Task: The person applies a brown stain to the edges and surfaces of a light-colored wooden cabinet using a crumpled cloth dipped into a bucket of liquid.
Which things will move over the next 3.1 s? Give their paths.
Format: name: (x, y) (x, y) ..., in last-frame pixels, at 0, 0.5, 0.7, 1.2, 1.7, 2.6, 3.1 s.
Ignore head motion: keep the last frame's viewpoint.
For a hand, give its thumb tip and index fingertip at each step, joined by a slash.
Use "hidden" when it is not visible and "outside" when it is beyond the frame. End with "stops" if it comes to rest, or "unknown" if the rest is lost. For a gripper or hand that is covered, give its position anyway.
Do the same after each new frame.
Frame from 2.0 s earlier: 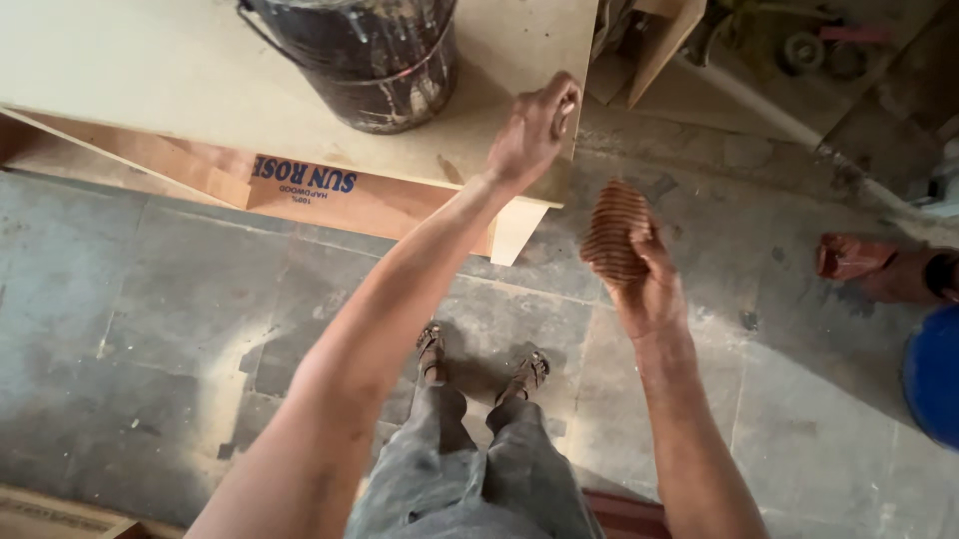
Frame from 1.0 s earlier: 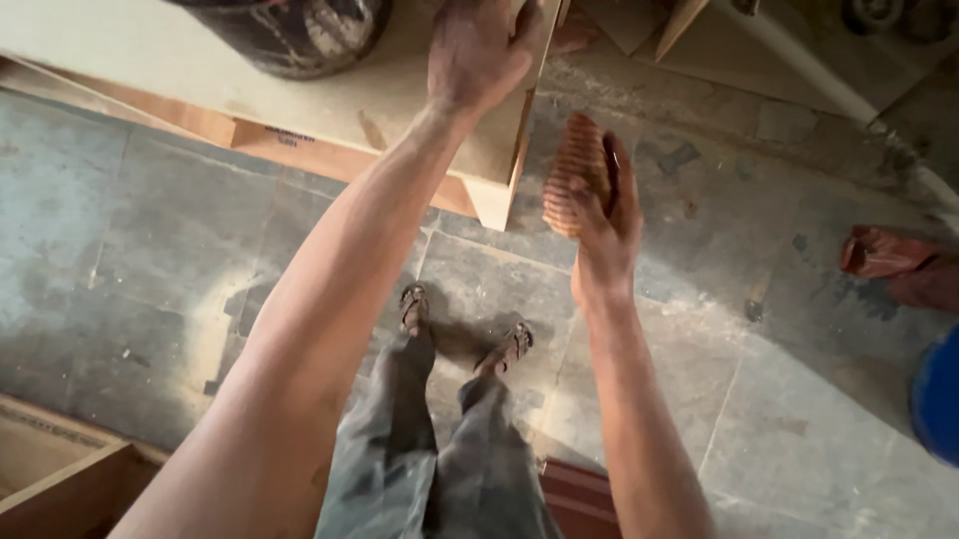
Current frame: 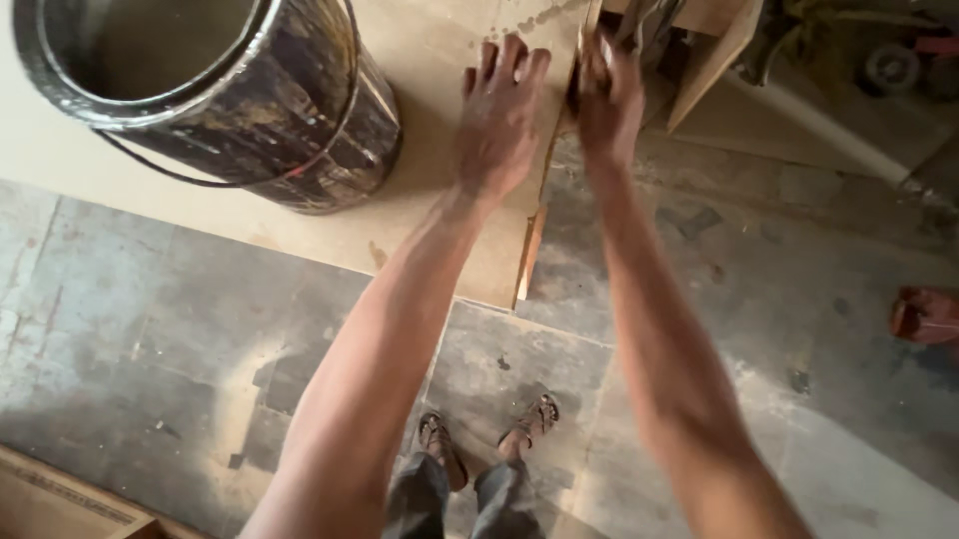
crumpled brown striped cloth: (587, 63) (582, 130) (624, 3) (608, 125) (589, 93) (449, 378) (506, 360)
left hand: (514, 110)/(539, 49) (516, 116)/(537, 49) (530, 111)/(548, 47) (510, 85)/(518, 37) (495, 73)/(493, 6) (525, 95)/(522, 41) (214, 255)/(251, 245)
right hand: (596, 65)/(602, 22) (579, 143)/(578, 112) (632, 19)/outside (587, 135)/(581, 112) (597, 125)/(576, 93) (485, 396)/(474, 348) (504, 398)/(529, 358)

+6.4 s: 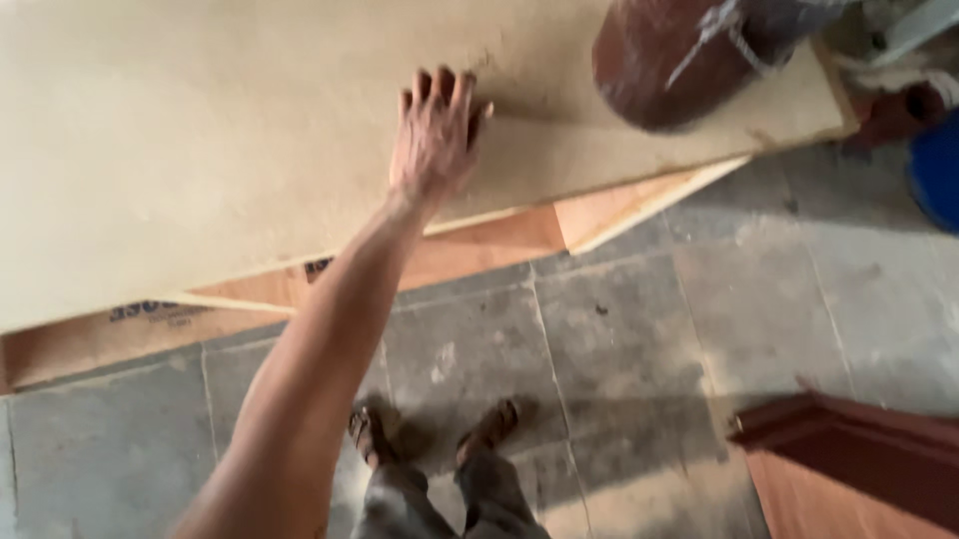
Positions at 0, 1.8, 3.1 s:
crumpled brown striped cloth: hidden (806, 110) (492, 256)
left hand: (487, 108)/(468, 80) (504, 111)/(476, 72) (204, 237)/(180, 195)
right hand: (818, 36)/outside (831, 154)/(850, 94) (517, 251)/(471, 256)

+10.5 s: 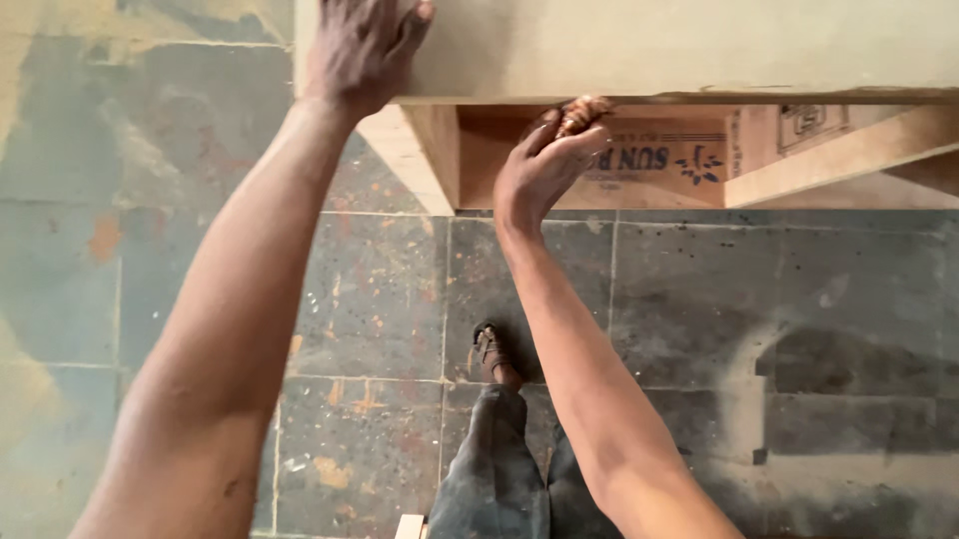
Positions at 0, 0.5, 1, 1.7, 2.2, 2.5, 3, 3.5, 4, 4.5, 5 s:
crumpled brown striped cloth: (580, 115) (675, 147) (581, 156) (657, 159) (694, 168) outside outside outside outside outside outside
right hand: (564, 114)/(600, 110) (707, 145)/(691, 121) (587, 151)/(595, 139) (631, 174)/(690, 162) (674, 189)/(655, 163) (943, 242)/(927, 207) outside outside outside outside outside

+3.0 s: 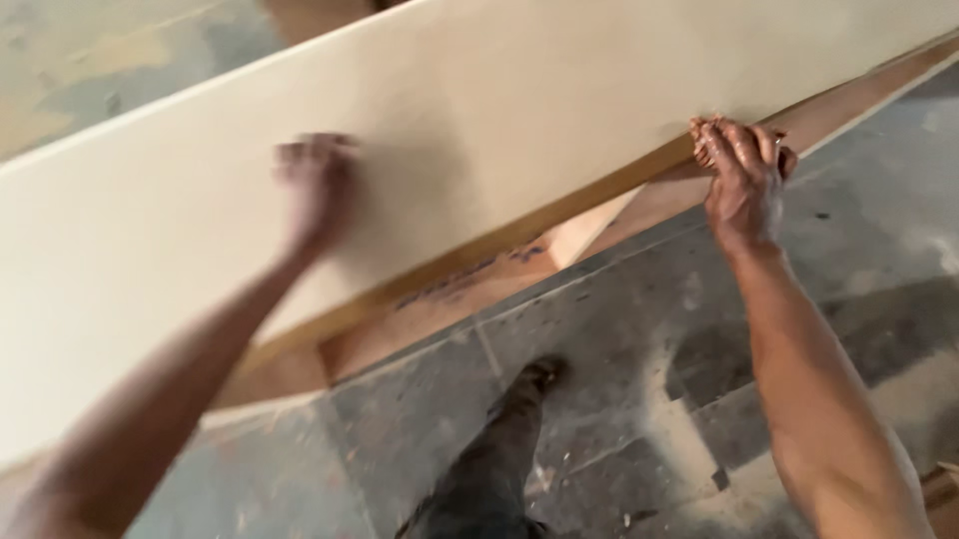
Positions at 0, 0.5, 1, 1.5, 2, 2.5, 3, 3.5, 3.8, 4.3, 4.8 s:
crumpled brown striped cloth: (719, 139) (923, 84) outside outside outside outside outside outside outside outside (681, 142)
left hand: (347, 162)/(355, 145) (809, 106)/(828, 80) outside outside outside outside outside outside outside (691, 119)/(680, 98) (618, 318)/(591, 311)
right hand: (724, 165)/(707, 125) (919, 104)/(920, 61) outside outside outside outside outside outside outside outside (712, 139)/(654, 146)

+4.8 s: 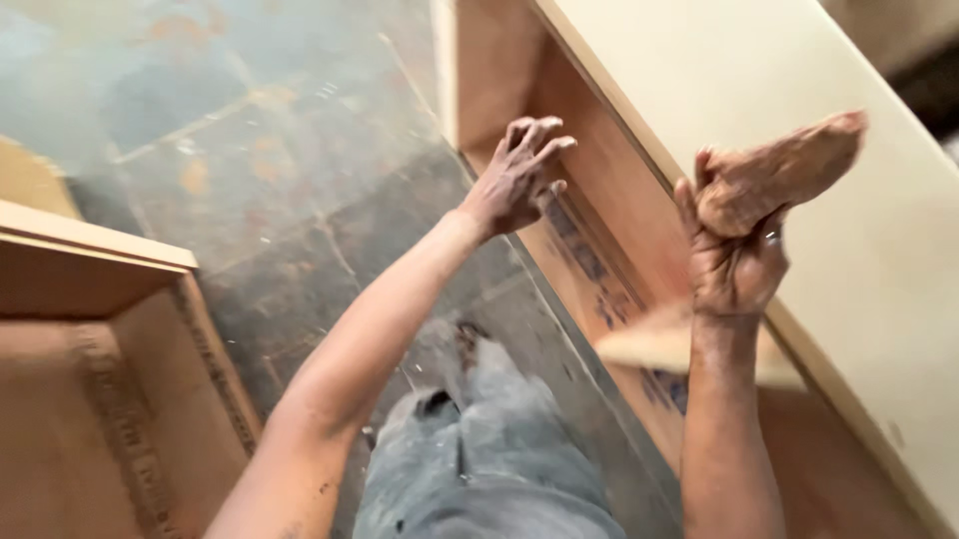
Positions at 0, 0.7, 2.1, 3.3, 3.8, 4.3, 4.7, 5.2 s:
crumpled brown striped cloth: (776, 175) (524, 80) (530, 59) outside (593, 33) outside outside outside
left hand: (559, 188)/(571, 142) (421, 35)/(448, 4) (602, 39)/(626, 53) (609, 29)/(635, 53) (606, 20)/(633, 45) (577, 0)/(586, 29) outside outside
right hand: (786, 199)/(766, 157) (549, 75)/(540, 63) (525, 46)/(539, 85) outside (550, 46)/(604, 17) outside outside outside

